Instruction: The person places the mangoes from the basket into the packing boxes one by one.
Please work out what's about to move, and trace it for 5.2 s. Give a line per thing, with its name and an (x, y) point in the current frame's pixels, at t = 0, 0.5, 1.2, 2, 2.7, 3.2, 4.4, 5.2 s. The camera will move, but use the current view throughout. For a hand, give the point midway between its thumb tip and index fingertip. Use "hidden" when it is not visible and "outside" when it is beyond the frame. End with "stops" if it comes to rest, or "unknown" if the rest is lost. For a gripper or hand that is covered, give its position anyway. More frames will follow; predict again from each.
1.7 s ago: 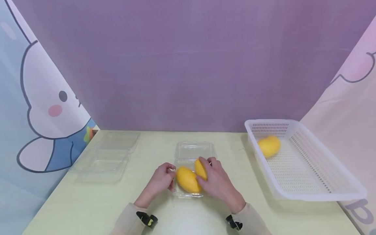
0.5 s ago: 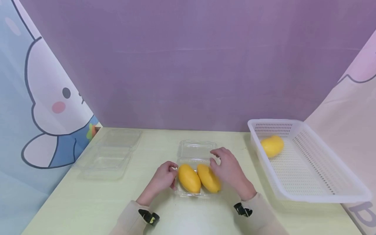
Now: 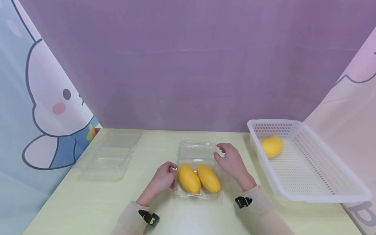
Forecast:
left hand: (177, 171) (177, 171) (177, 171) (177, 171) (176, 171) (177, 171) (175, 169) (174, 163)
right hand: (215, 150) (217, 154) (216, 155) (218, 148) (219, 142) (221, 139) (223, 149) (222, 163)

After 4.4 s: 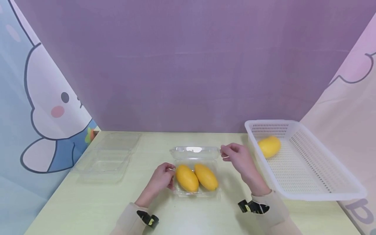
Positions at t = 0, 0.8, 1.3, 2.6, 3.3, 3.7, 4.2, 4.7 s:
right hand: (221, 149) (221, 163) (219, 172) (218, 181) (218, 193) (219, 194) (220, 192) (219, 189)

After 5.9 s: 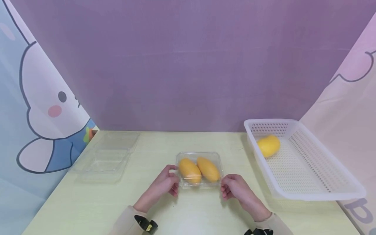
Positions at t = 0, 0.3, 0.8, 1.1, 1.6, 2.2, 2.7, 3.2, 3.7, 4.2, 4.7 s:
small yellow mango: (190, 171) (191, 170) (192, 169) (193, 169) (195, 168) (197, 167) (200, 164) (201, 161) (202, 159) (204, 156) (206, 152)
small yellow mango: (208, 169) (209, 169) (211, 168) (212, 168) (212, 167) (212, 164) (214, 160) (215, 157) (216, 155) (218, 153) (219, 150)
clear plastic clamshell box: (199, 170) (200, 169) (201, 168) (202, 168) (204, 167) (206, 166) (209, 164) (210, 161) (210, 159) (213, 156) (215, 153)
left hand: (178, 175) (179, 174) (180, 173) (181, 173) (183, 172) (185, 172) (179, 171) (167, 164) (152, 158) (137, 153) (120, 149)
right hand: (220, 185) (221, 184) (222, 183) (226, 171) (203, 169) (200, 171) (203, 167) (204, 164) (206, 161) (208, 158) (210, 155)

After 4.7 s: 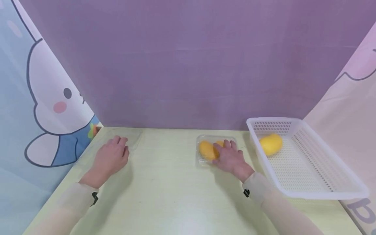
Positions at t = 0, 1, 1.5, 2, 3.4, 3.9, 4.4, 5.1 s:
clear plastic clamshell box: (113, 152) (113, 152) (113, 152) (112, 154) hidden (134, 155) (140, 154) (150, 153)
left hand: (124, 145) (101, 143) (86, 147) (83, 152) unknown
right hand: (212, 153) (215, 149) (216, 149) (220, 145) (245, 131) (252, 130) (256, 128) (265, 133)

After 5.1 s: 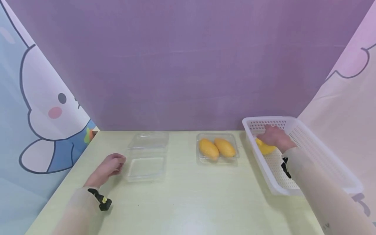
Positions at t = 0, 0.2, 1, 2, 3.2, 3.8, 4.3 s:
clear plastic clamshell box: (147, 156) (150, 156) (156, 158) (164, 160) (167, 162) stops
large yellow mango: (266, 146) (266, 146) hidden (271, 149) (270, 144) (265, 138) (255, 133)
left hand: (123, 160) (125, 160) (132, 162) (141, 163) (142, 165) stops

